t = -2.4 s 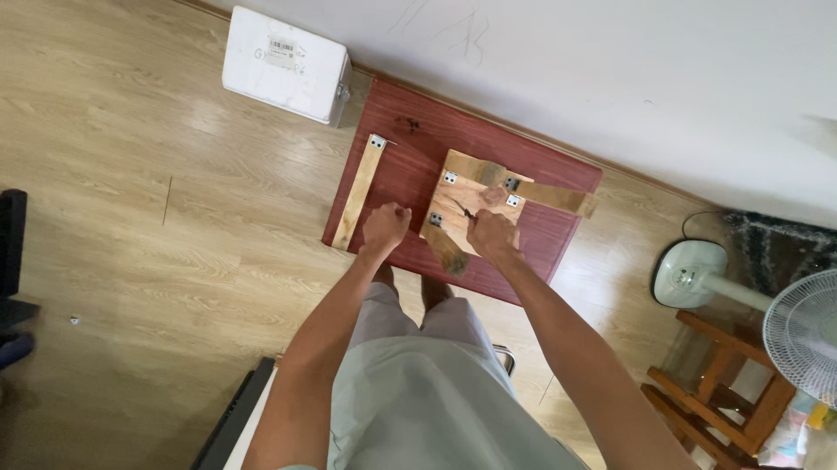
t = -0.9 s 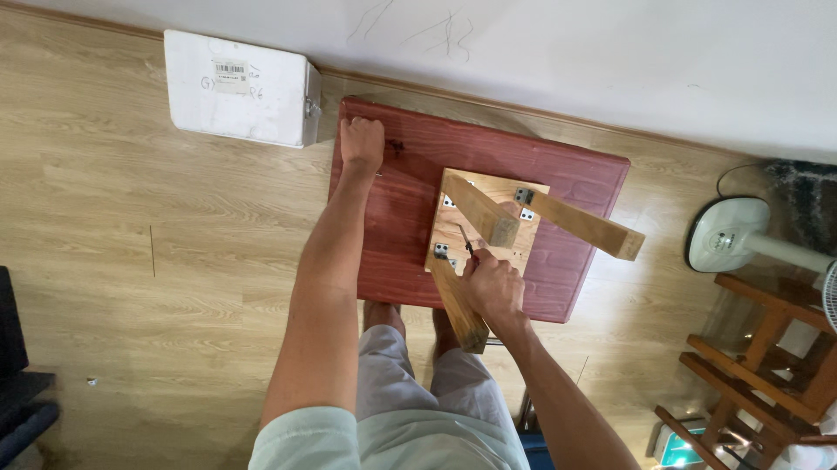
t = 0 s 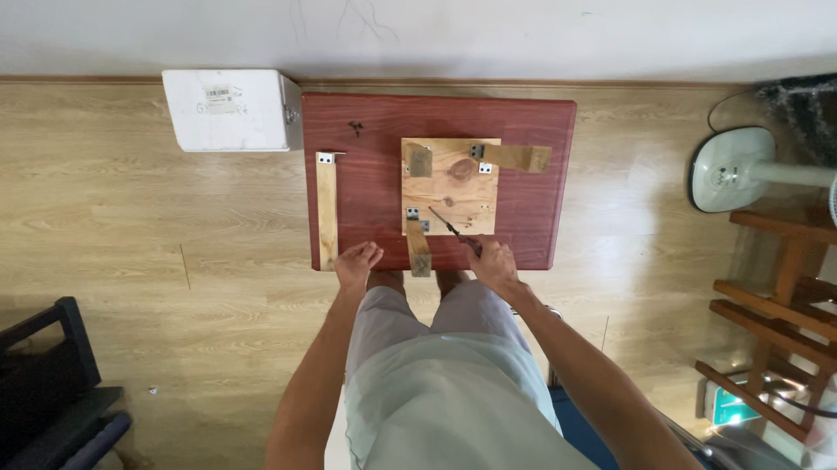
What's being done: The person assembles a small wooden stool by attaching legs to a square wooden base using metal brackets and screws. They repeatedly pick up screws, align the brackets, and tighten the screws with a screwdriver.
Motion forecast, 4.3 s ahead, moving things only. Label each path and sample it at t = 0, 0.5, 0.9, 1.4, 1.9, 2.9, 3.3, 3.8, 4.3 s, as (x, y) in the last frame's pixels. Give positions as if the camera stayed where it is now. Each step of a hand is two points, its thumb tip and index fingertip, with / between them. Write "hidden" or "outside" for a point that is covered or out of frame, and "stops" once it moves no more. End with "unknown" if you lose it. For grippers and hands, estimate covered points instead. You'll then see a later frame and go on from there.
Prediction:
dark-handled screwdriver: (458, 235) (487, 263) (486, 265) (488, 259) (472, 250) (454, 237) (447, 238) (446, 241) (442, 242)
small black screw: hidden hidden (440, 242) (440, 238) (437, 228) (436, 224) (434, 220) hidden hidden
left hand: (373, 244)/(372, 241) (426, 240)/(437, 239) (435, 233)/(437, 234) (436, 230)/(438, 230) (433, 222)/(435, 221) (434, 221)/(435, 218) (434, 219)/(440, 221) (440, 226)/(458, 226) (388, 251)/(388, 252)
right hand: (464, 245)/(472, 238) (496, 277)/(501, 266) (494, 275)/(497, 264) (498, 272)/(499, 262) (480, 267)/(482, 253) (460, 263)/(464, 250) (453, 258)/(460, 254) (451, 271)/(452, 247) (445, 247)/(450, 257)

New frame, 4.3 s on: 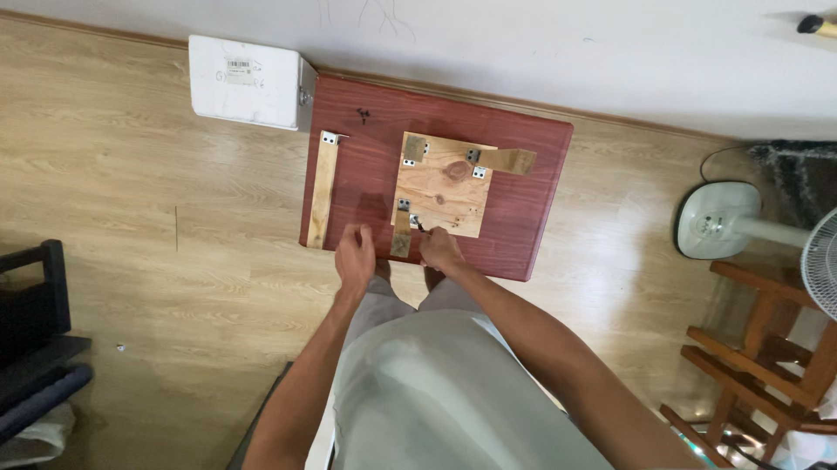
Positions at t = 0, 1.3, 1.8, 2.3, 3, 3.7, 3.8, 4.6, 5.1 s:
dark-handled screwdriver: (421, 228) hidden (435, 221) (433, 215) hidden hidden hidden (430, 231) (428, 224)
left hand: (368, 226)/(368, 230) (398, 194)/(414, 212) (400, 190)/(418, 226) (399, 190)/(418, 226) (391, 191)/(409, 208) (393, 191)/(410, 206) (392, 191)/(411, 207) (397, 190)/(412, 205) (403, 190)/(416, 199)
right hand: (423, 233)/(427, 245) (436, 240)/(442, 240) (442, 237)/(436, 226) (433, 219)/(432, 226) (431, 204)/(433, 221) (421, 237)/(429, 229) (418, 235)/(429, 229) (419, 236)/(430, 229) (430, 231)/(430, 225)

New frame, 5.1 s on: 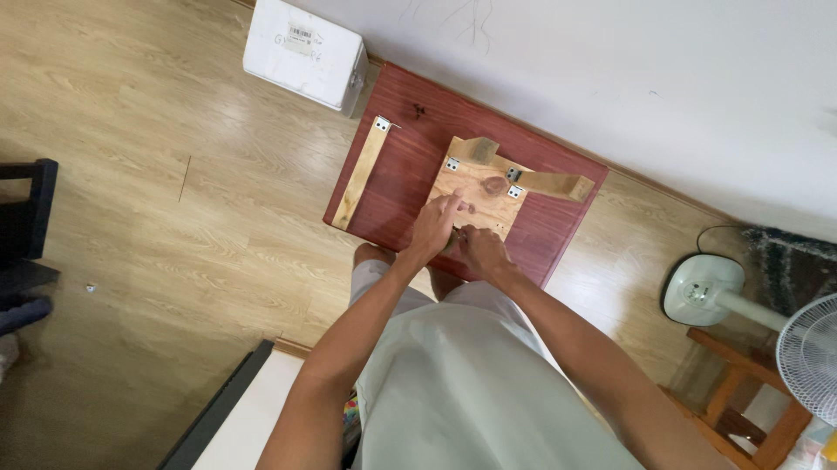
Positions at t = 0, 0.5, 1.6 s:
dark-handled screwdriver: (460, 232) (464, 206) (467, 196)
left hand: (455, 193)/(460, 205) (416, 139)/(409, 142) (424, 107)/(416, 107)
right hand: (462, 239)/(462, 233) (467, 222)/(471, 211) (463, 213)/(468, 212)

